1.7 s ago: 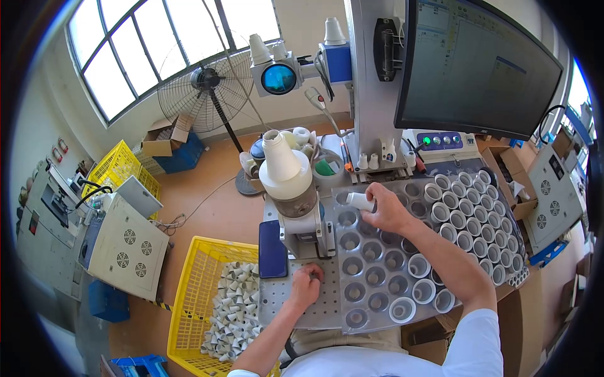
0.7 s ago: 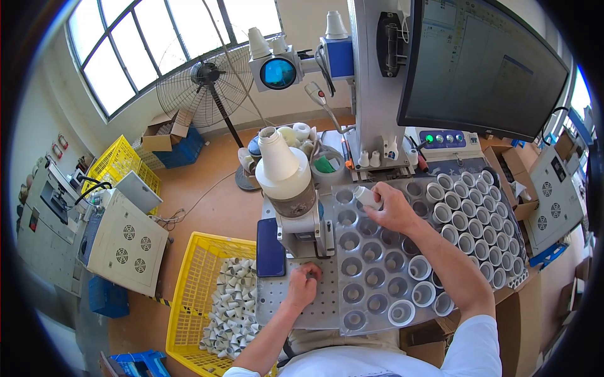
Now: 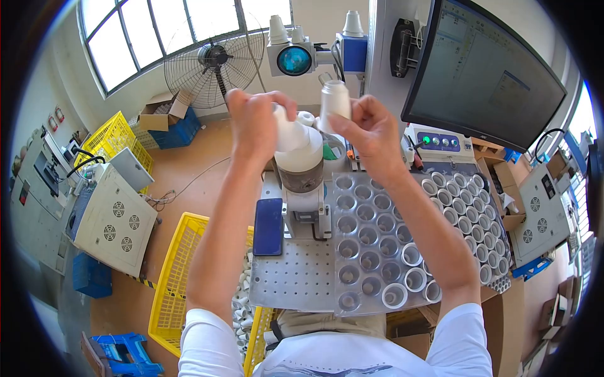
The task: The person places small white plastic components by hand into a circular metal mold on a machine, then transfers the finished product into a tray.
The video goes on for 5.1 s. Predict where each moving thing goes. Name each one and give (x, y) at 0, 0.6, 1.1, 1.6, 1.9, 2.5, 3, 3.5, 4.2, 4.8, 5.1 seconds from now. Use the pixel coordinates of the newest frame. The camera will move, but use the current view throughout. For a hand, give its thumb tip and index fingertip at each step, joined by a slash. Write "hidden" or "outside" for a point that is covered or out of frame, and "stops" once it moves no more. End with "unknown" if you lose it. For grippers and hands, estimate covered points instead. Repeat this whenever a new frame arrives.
white plastic cone-shaped housing: (334, 106) (295, 129) (295, 129) (295, 129) (295, 129) (295, 129) (299, 128) (208, 224) (217, 296) hidden hidden
white plastic cone-shaped housing: (394, 296) (394, 296) (385, 205) (383, 191) (383, 192) (383, 192) (381, 157) (295, 129) stops
white plastic cone-shaped housing: (412, 254) (412, 254) (412, 254) (412, 254) (412, 254) (412, 254) (412, 254) (412, 254) (409, 252) (383, 191) (384, 192)
left hand: (272, 111)/(280, 119) (191, 258)/(195, 253) (309, 266)/(316, 261) (312, 265)/(318, 260) (310, 265)/(317, 260) (307, 264)/(315, 259) (273, 119)/(286, 115) (197, 220)/(207, 217) (293, 260)/(300, 254) (306, 262)/(313, 258) (304, 262)/(311, 257)
right hand: (332, 123)/(352, 127) (394, 275)/(385, 250) (391, 217)/(397, 201) (384, 201)/(397, 195) (381, 203)/(394, 194) (381, 202)/(393, 193) (378, 168)/(391, 164) (311, 152)/(324, 143) (408, 261)/(411, 243) (383, 201)/(394, 193) (383, 202)/(392, 192)

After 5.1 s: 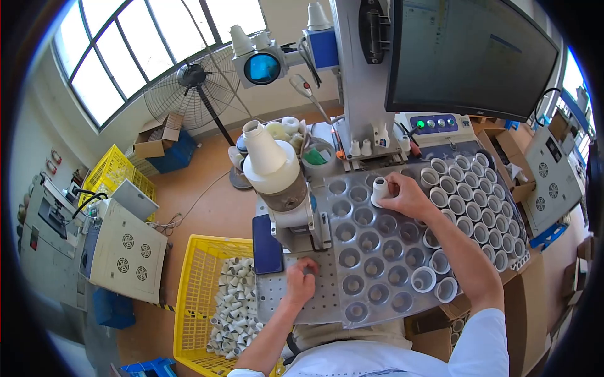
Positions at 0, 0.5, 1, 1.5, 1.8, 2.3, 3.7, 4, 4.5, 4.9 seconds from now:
white plastic cone-shaped housing: (261, 147) (261, 147) (261, 147) (191, 241) (226, 292) hidden hidden hidden hidden hidden
white plastic cone-shaped housing: (380, 191) (380, 190) (373, 160) (259, 146) (262, 147) (262, 147) (262, 147) (262, 147) (194, 214) (217, 288)
white plastic cone-shaped housing: (424, 279) (424, 279) (424, 279) (424, 279) (424, 279) (407, 224) (394, 190) (394, 188) (259, 144) (262, 146)
left hand: (306, 277)/(312, 271) (297, 276)/(304, 269) (221, 149)/(237, 139) (177, 238)/(190, 237) (188, 279)/(192, 273) (299, 282)/(304, 274) (302, 277)/(309, 271) (234, 214)/(246, 198) (181, 213)/(200, 205) (187, 272)/(191, 264)
right hand: (380, 202)/(388, 190) (381, 201)/(388, 189) (374, 172)/(383, 166) (262, 162)/(280, 154) (399, 243)/(393, 218) (418, 239)/(411, 213) (394, 200)/(403, 190) (392, 195)/(402, 186) (256, 162)/(281, 154) (415, 229)/(412, 204)

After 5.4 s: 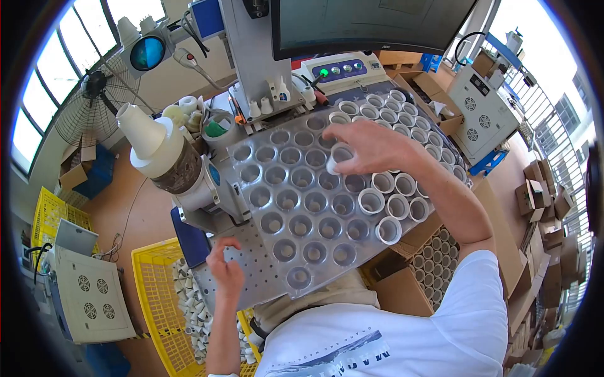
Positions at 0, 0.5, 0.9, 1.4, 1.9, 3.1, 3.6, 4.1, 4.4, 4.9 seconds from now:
white plastic cone-shaped housing: (340, 158) (274, 243) (280, 250) (279, 254) (278, 250) (306, 177) (307, 106) (276, 78) (268, 67) outside
left hand: (229, 263)/(233, 250) (258, 243)/(266, 238) (265, 250)/(264, 240) (267, 243)/(281, 240) (258, 236)/(277, 230) (290, 217)/(298, 226) (270, 231)/(283, 229) (259, 231)/(269, 226) stops
right hand: (343, 170)/(330, 142) (300, 246)/(254, 208) (292, 257)/(261, 232) (283, 243)/(268, 232) (294, 264)/(262, 230) (316, 185)/(289, 143) (334, 102)/(305, 96) (276, 71)/(278, 64) (259, 53)/(274, 52) outside

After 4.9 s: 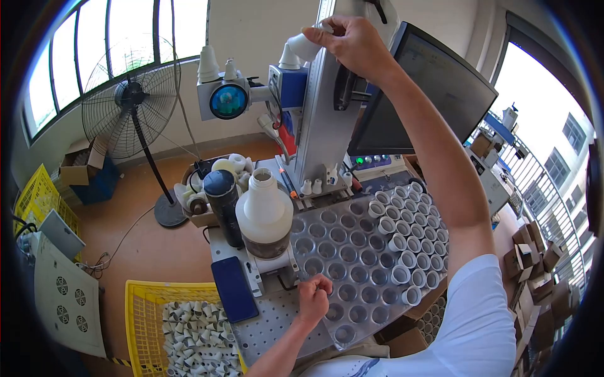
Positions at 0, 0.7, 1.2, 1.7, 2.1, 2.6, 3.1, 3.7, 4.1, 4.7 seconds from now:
white plastic cone-shaped housing: (263, 196) (263, 196) (263, 196) (263, 196) (263, 196) (169, 332) hidden hidden hidden hidden
white plastic cone-shaped housing: (306, 44) (290, 51) stops
white plastic cone-shaped housing: (376, 208) (376, 208) (376, 208) (376, 212) (363, 168) (262, 193) stops
white plastic cone-shaped housing: (387, 225) (387, 225) (387, 225) (387, 225) (387, 225) (387, 225) (387, 225) (380, 204) (355, 209) (358, 211)
left hand: (318, 293)/(327, 291) (320, 289)/(326, 289) (320, 289)/(328, 289) (327, 299)/(332, 294) (239, 195)/(246, 189) (155, 331)/(168, 327) (157, 353)/(156, 344) (291, 321)/(290, 318) (294, 318)/(293, 319) (229, 313)/(233, 306)
right hand: (304, 38)/(320, 31) (285, 34)/(291, 36) (344, 94)/(343, 88) (380, 218)/(371, 204) (375, 183)/(375, 169) (273, 213)/(285, 202) (394, 213)/(390, 197) (391, 215)/(387, 199) (362, 220)/(364, 208) (362, 220)/(371, 211)

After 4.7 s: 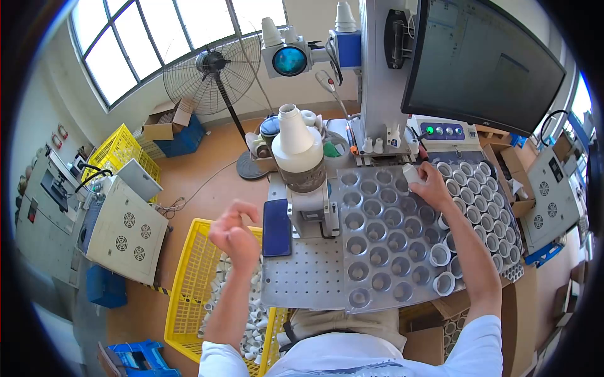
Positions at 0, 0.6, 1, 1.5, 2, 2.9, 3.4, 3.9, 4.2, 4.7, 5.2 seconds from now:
white plastic cone-shaped housing: (293, 129) (293, 129) (248, 143) (193, 264) hidden hidden hidden hidden hidden hidden hidden
white plastic cone-shaped housing: (412, 175) (389, 128) (308, 103) (293, 129) (293, 129) (293, 129) (293, 129) (293, 129) (293, 129) (197, 232) hidden
white plastic cone-shaped housing: (444, 170) (444, 170) (444, 170) (444, 170) (427, 156) (395, 185) (394, 186) (392, 186) (386, 143) (294, 131) (292, 129)
left hand: (240, 224)/(250, 223) (231, 114)/(249, 105) (228, 128)/(243, 133) (177, 253)/(183, 251) (248, 259)/(255, 247) (317, 266)/(328, 259) (316, 265)/(326, 259) (244, 196)/(251, 179) (246, 109)/(257, 104) (187, 225)/(196, 226) (226, 252)/(234, 242)
right hand: (413, 185)/(424, 177) (387, 139)/(408, 140) (308, 115)/(330, 118) (399, 148)/(404, 140) (437, 168)/(435, 152) (396, 194)/(406, 186) (395, 195)/(404, 187) (393, 195)/(406, 189) (382, 154)/(401, 150) (315, 150)/(326, 142) (451, 193)/(449, 174)

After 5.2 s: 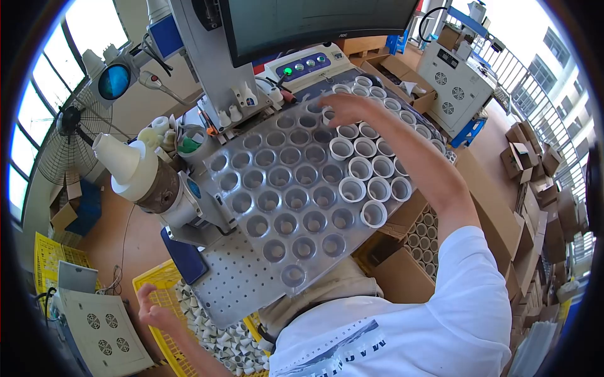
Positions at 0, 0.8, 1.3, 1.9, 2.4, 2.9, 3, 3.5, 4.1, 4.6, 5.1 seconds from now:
white plastic cone-shaped housing: (117, 156) (117, 156) (117, 156) (117, 156) (120, 153) (130, 307) (144, 325) hidden hidden hidden hidden
white plastic cone-shaped housing: (330, 116) (252, 132) (252, 143) (251, 150) (174, 94) (118, 156) stops
white plastic cone-shaped housing: (342, 148) hidden hidden hidden hidden hidden hidden (340, 150) (243, 163) (251, 155) (250, 154)
left hand: (155, 304)/(155, 290) (230, 271)/(233, 260) (230, 270)/(233, 259) (147, 263)/(151, 247) (88, 158)/(106, 142) (119, 306)/(123, 302) (131, 321)/(134, 316) (213, 272)/(213, 258) (231, 263)/(233, 252) (231, 262)/(232, 252) (141, 261)/(146, 243)
right hand: (331, 121)/(321, 104) (257, 128)/(260, 128) (254, 140)/(258, 142) (254, 150)/(263, 144) (174, 101)/(195, 96) (169, 143)/(183, 132) (249, 122)/(255, 114) (341, 162)/(328, 142) (251, 171)/(247, 152) (255, 167)/(259, 150) (253, 165)/(262, 149)

